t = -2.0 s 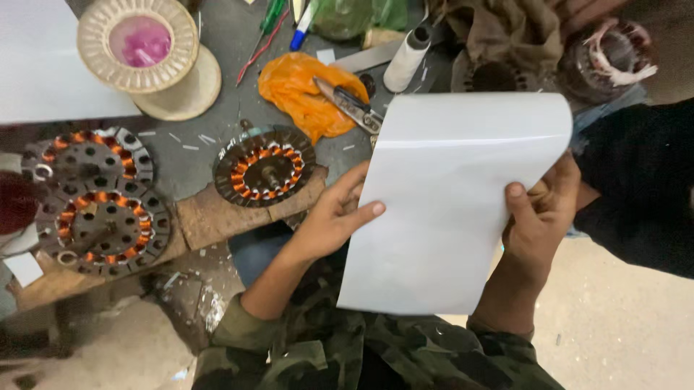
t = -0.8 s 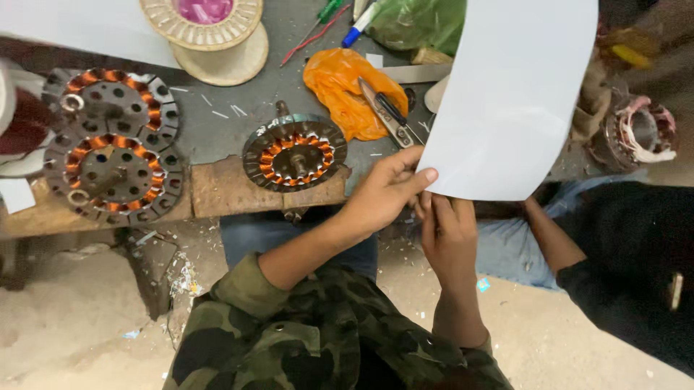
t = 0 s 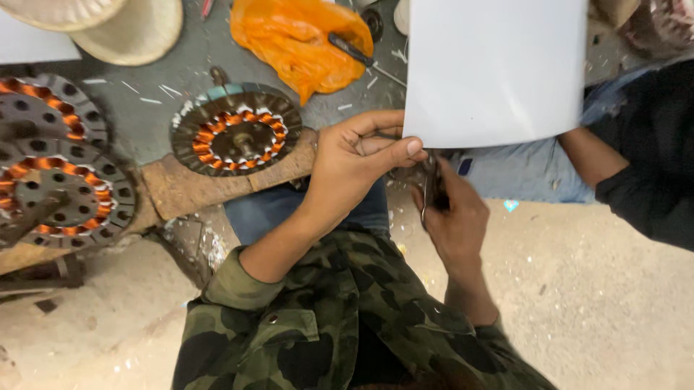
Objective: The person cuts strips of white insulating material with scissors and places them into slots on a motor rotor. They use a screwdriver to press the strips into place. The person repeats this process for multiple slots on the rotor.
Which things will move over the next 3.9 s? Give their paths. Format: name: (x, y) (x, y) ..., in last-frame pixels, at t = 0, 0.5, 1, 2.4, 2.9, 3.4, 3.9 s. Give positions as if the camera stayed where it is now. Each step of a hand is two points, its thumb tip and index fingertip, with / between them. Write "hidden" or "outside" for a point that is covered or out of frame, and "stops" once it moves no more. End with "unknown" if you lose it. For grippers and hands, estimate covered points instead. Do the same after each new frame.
large white insulating sheet: (496, 65) (474, 112) (471, 125) (460, 103) (454, 94) (446, 85) (453, 82)
large steel scissors: (430, 184) (401, 205) (381, 181) (387, 178) (391, 179) (378, 180) (357, 169)
left hand: (411, 143)/(417, 117) (403, 170)/(401, 145) (401, 176)/(398, 151) (407, 164)/(405, 141) (404, 165)/(402, 133) (400, 159)/(397, 127) (401, 182)/(398, 133)
right hand: (416, 194)/(435, 160) (398, 274)/(395, 202) (394, 254)/(400, 187) (398, 238)/(444, 184) (391, 217)/(439, 182) (391, 232)/(435, 175) (385, 231)/(426, 171)

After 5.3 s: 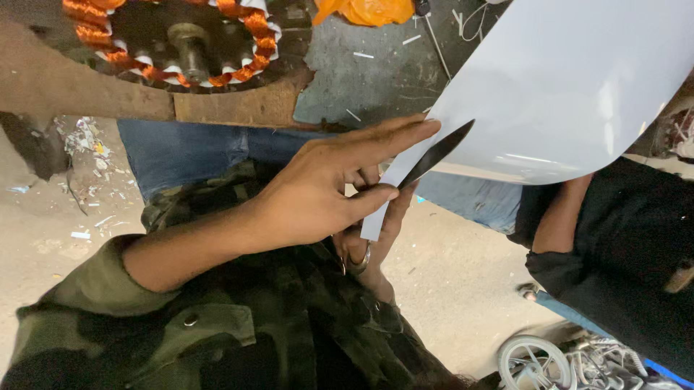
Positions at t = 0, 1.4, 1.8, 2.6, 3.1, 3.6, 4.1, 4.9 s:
large white insulating sheet: (564, 85) (588, 88) (594, 84) (611, 87) (606, 85) (604, 86) (589, 101) (565, 117)
large steel scissors: (403, 184) (410, 190) (414, 186) (416, 189) stops
long white insulating strip: (385, 195) (385, 227) (386, 219) (393, 222) (388, 226) (389, 222) (398, 218) (388, 228)
left hand: (389, 199)/(430, 126) (391, 213)/(441, 138) (393, 213)/(443, 138) (401, 212)/(459, 135) (392, 217)/(447, 144) (390, 218)/(444, 146) (406, 207)/(461, 133) (393, 220)/(458, 141)
right hand: (341, 212)/(409, 168) (361, 208)/(408, 172) (362, 207)/(416, 173) (395, 200)/(396, 165) (404, 206)/(402, 167) (421, 200)/(400, 158) (349, 218)/(407, 173) (352, 222)/(410, 178)

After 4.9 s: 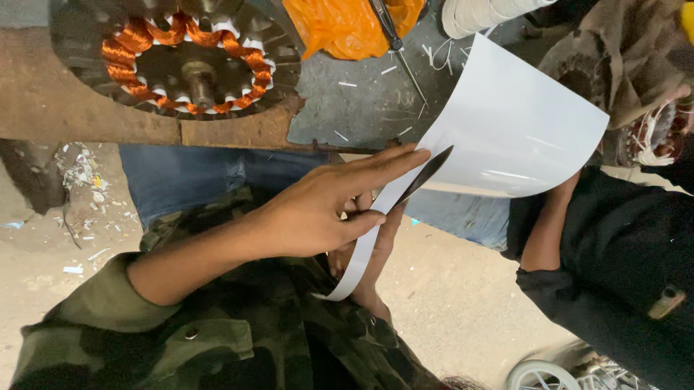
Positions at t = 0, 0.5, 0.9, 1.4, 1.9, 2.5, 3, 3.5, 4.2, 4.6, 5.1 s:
large white insulating sheet: (512, 125) (520, 127) (510, 151) (501, 141) (494, 149) (484, 160) (470, 164) (466, 176) (431, 183) stops
large steel scissors: (401, 199) (401, 195) (402, 207) (400, 201) (402, 203) (402, 200) (404, 201) (402, 202) (379, 219) (414, 172) (373, 55)
long white insulating strip: (371, 230) (368, 229) (375, 241) (367, 241) (373, 244) (370, 245) (360, 248) (360, 244) (339, 250) (260, 162) (271, 172)
left hand: (375, 224)/(426, 149) (390, 215)/(426, 149) (383, 229)/(436, 157) (378, 227)/(424, 154) (387, 216)/(436, 151) (379, 224)/(432, 156) (407, 214)/(383, 200) (395, 218)/(374, 213) (378, 217)/(360, 209) (315, 203)/(321, 183) (276, 191)/(271, 178)
right hand: (339, 232)/(392, 190) (372, 228)/(427, 187) (335, 227)/(389, 184) (337, 230)/(390, 190) (338, 230)/(390, 189) (338, 230)/(389, 191) (345, 232)/(396, 192) (336, 237)/(386, 194) (337, 242)/(387, 201) (373, 214)/(438, 149) (396, 137)/(415, 97)

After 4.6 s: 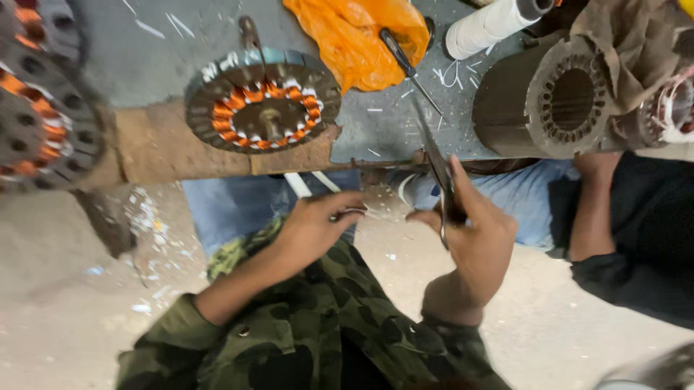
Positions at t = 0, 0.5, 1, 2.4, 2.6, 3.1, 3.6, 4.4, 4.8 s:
large white insulating sheet: (459, 185) (459, 185) (334, 180) (302, 175) (306, 173) (298, 179) (302, 170) (282, 177) (295, 182)
large steel scissors: (442, 179) (396, 88) (388, 91) stops
long white insulating strip: (309, 186) (317, 195) (302, 177) (297, 190) (295, 186) (304, 201) (303, 164) (302, 179) (309, 184)
left hand: (359, 216)/(361, 199) (323, 210)/(317, 200) (306, 190)/(302, 188) (296, 195)/(302, 196) (296, 194)/(300, 193) (316, 205)/(313, 199) (314, 183)/(318, 185) (298, 185)/(301, 180) (322, 203)/(323, 201)
right hand: (410, 219)/(460, 156) (422, 149)/(434, 116) (313, 205)/(331, 175) (281, 200)/(285, 171) (279, 198)/(286, 179) (290, 180)/(284, 147) (296, 163)/(307, 150) (281, 187)/(280, 163) (290, 190)/(298, 172)

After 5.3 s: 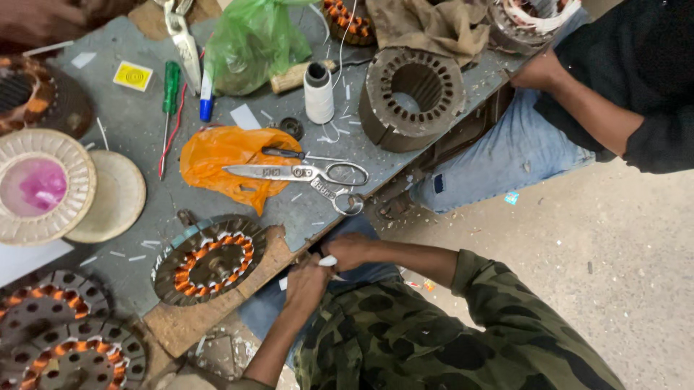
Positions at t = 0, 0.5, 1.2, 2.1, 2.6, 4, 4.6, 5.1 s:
large white insulating sheet: (307, 271) (355, 261) (431, 66) hidden hidden (416, 71) stops
large steel scissors: (304, 174) (304, 174) (304, 174) (295, 157) hidden (352, 179) stops
long white insulating strip: (327, 261) (347, 282) (331, 276) (319, 252) (316, 237) (316, 238) (309, 207) (298, 203)
left hand: (338, 262)/(333, 256) (337, 302)/(340, 291) (338, 291)/(340, 281) (324, 274)/(330, 258) (319, 262)/(325, 242) (313, 337)/(314, 313) (298, 317)/(297, 295) (282, 313)/(274, 302)
right hand: (327, 278)/(325, 262) (392, 248)/(383, 239) (443, 70)/(453, 50) (314, 178)/(279, 145) unknown

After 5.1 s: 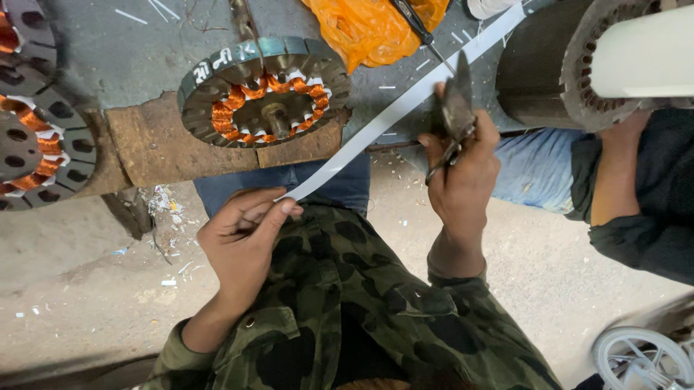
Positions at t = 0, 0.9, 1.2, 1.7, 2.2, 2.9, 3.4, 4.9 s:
large steel scissors: (458, 117) (415, 206) (376, 208) (366, 181) (367, 175) (367, 185) (363, 185) (418, 59)
long white insulating strip: (401, 106) (432, 69) (423, 76) (423, 74) (427, 70) (426, 84) stops
left hand: (287, 205)/(282, 189) (323, 170)/(320, 149) (324, 166)/(322, 144) (321, 161)/(310, 132) (320, 159)/(308, 130) (305, 167)/(296, 138) (307, 163)/(296, 139) (294, 181)/(296, 164)
right hand: (424, 130)/(473, 107) (381, 236)/(408, 176) (360, 260)/(358, 193) (350, 235)/(342, 176) (347, 226)/(342, 178) (348, 238)/(342, 174) (339, 234)/(337, 181) (411, 120)/(453, 44)

